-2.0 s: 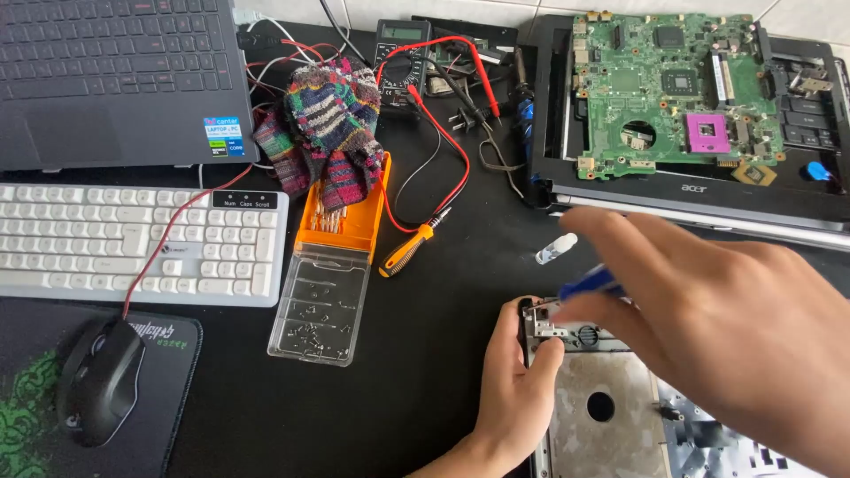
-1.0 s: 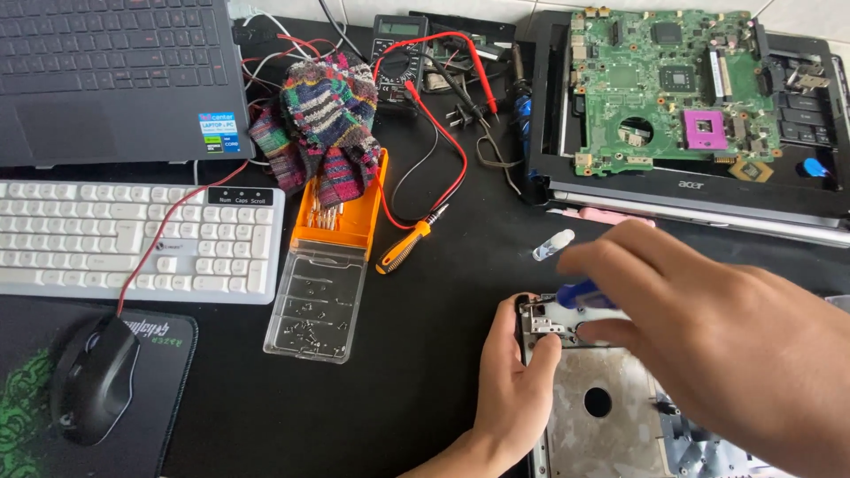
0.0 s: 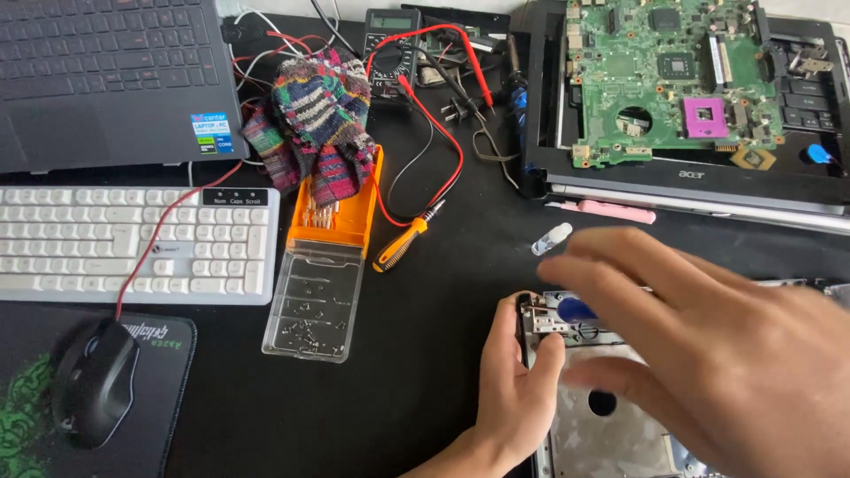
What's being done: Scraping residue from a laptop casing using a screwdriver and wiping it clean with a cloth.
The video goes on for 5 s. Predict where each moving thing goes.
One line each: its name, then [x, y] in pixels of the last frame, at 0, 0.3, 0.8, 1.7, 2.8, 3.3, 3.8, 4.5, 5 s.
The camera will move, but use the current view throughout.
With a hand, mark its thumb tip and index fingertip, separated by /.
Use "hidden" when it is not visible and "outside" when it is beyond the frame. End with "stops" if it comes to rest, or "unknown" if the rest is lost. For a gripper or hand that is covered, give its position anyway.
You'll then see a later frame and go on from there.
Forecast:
blue-handled screwdriver: [575, 309] [573, 293] [584, 299] [573, 319] [584, 315] [585, 324] [582, 308] [569, 328] [570, 325]
right hand: [559, 368]/[553, 276] [543, 310]/[564, 258] [566, 313]/[584, 263] [556, 344]/[545, 290] [558, 340]/[568, 241] [561, 368]/[575, 248] [563, 328]/[594, 218] [603, 359]/[533, 300] [580, 340]/[551, 303]

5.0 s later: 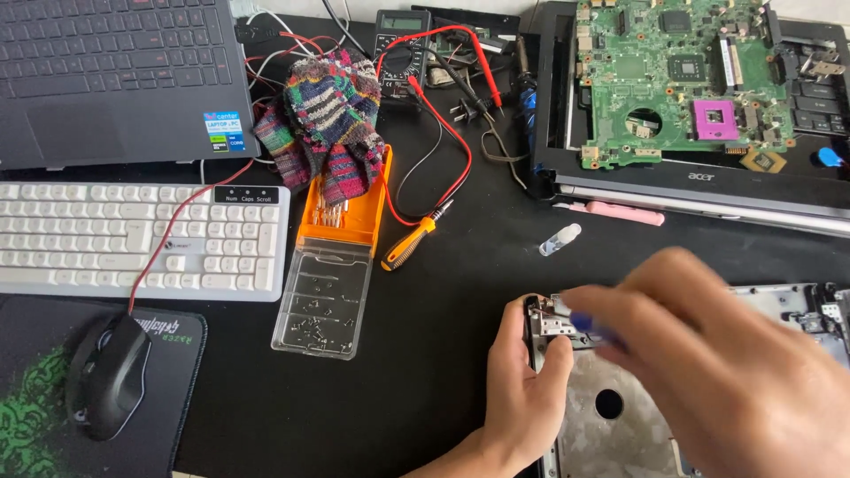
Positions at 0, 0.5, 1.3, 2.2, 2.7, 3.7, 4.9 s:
blue-handled screwdriver: [586, 323] [589, 319] [592, 340] [603, 347] [607, 331] [598, 335] [605, 347]
laptop bottom casing: [681, 412] [681, 412] [683, 413] [685, 409] [687, 410] [694, 404] [690, 395]
left hand: [560, 338]/[565, 316] [560, 336]/[565, 314] [561, 338]/[564, 314] [559, 341]/[562, 323] [557, 341]/[560, 320] [558, 334]/[560, 308] [553, 334]/[550, 305]
right hand: [595, 337]/[566, 301] [610, 327]/[596, 310] [623, 360]/[571, 324] [612, 369]/[617, 347] [593, 374]/[649, 317] [617, 364]/[586, 330] [597, 371]/[644, 345]

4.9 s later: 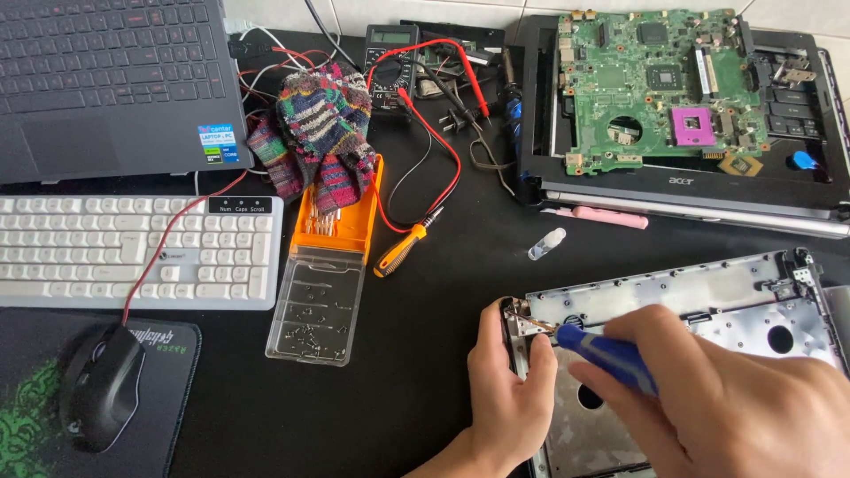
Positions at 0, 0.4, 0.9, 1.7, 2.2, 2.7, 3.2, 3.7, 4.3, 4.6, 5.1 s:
blue-handled screwdriver: [587, 345] [580, 331] [560, 324] [556, 325] [574, 315] [558, 326] [573, 322] [578, 327] [565, 335] [562, 329] [567, 346]
right hand: [579, 368]/[623, 342] [573, 382]/[594, 292] [565, 350]/[553, 286] [567, 352]/[540, 300] [530, 310]/[595, 285] [566, 360]/[542, 274] [549, 363]/[595, 253] [546, 328]/[594, 309] [576, 366]/[552, 313] [557, 342]/[580, 340] [578, 370]/[543, 327]

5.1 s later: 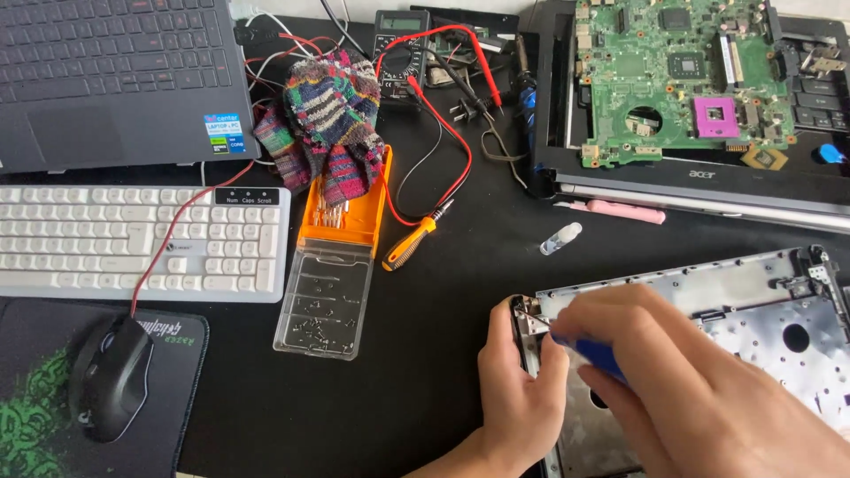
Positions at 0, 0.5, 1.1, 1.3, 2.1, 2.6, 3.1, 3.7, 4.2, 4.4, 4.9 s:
blue-handled screwdriver: [584, 347] [589, 325] [600, 325] [588, 325] [587, 323] [580, 325] [576, 333] [597, 321] [582, 324] stops
left hand: [550, 335]/[548, 306] [549, 336]/[540, 294] [551, 335]/[541, 290] [555, 333]/[547, 300] [554, 335]/[545, 303] [551, 338]/[546, 313] [549, 337]/[545, 304] [550, 336]/[546, 303] [550, 335]/[543, 298] [546, 337]/[540, 293] [549, 336]/[544, 303]
right hand: [596, 371]/[559, 326] [552, 371]/[602, 295] [570, 327]/[625, 311] [562, 386]/[598, 298] [558, 369]/[600, 292] [572, 342]/[596, 305] [589, 378]/[573, 325] [567, 328]/[677, 345] [577, 349]/[618, 324] [564, 333]/[679, 364] [581, 354]/[613, 319]

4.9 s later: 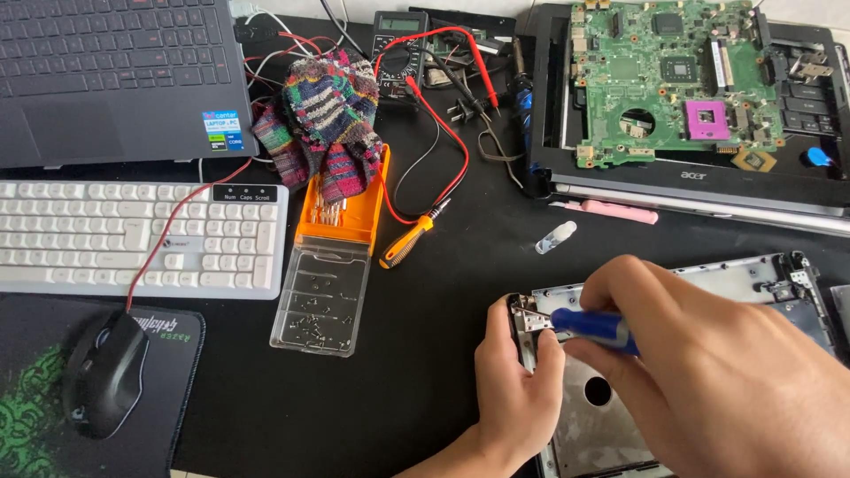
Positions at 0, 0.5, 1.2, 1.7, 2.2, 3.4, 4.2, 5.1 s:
blue-handled screwdriver: [578, 323] [578, 321] [580, 304] [566, 317] [580, 311] [581, 324] [562, 316] [576, 311]
right hand: [576, 347]/[608, 314] [552, 346]/[633, 333] [552, 302]/[579, 260] [568, 346]/[587, 311] [554, 338]/[634, 310] [580, 343]/[598, 313] [562, 335]/[531, 230] [548, 336]/[597, 297]

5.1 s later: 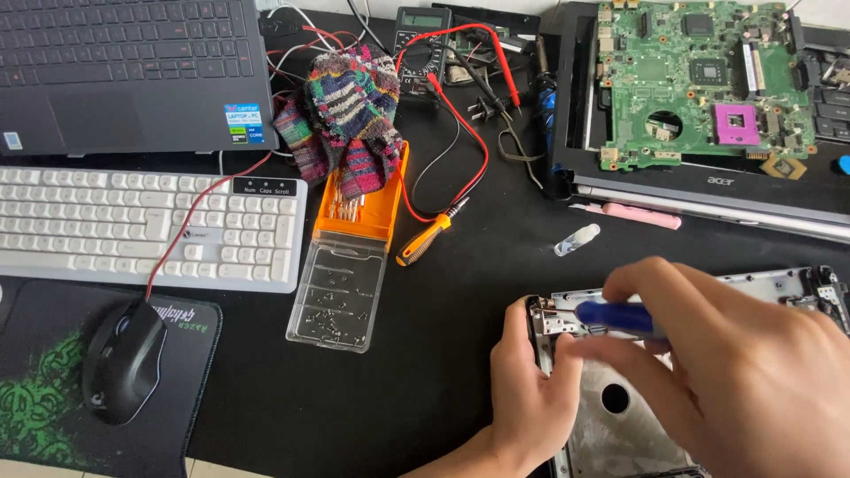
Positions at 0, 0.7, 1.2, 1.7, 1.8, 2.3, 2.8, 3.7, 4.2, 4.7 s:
blue-handled screwdriver: [602, 315] [664, 307] [754, 283] outside [840, 251] [753, 280] [740, 284] [784, 292] [701, 325] [571, 415]
laptop bottom casing: [693, 397] [711, 401] [731, 370] [736, 385] [720, 382] [679, 401] [673, 398] [647, 383] [628, 361] [628, 361]
left hand: [564, 337]/[561, 314] [572, 334]/[569, 307] [571, 298]/[575, 263] [578, 310]/[578, 265] [571, 309]/[570, 268] [537, 314]/[555, 308] [535, 310]/[542, 298] [498, 330]/[502, 310] [482, 349]/[489, 329] [511, 392]/[515, 380]
right hand: [572, 339]/[624, 301] [606, 300]/[709, 346] [787, 313]/[813, 282] outside outside [781, 314]/[777, 293] [762, 315]/[767, 291] [792, 318]/[794, 301] [713, 344]/[715, 323] [578, 413]/[636, 411]

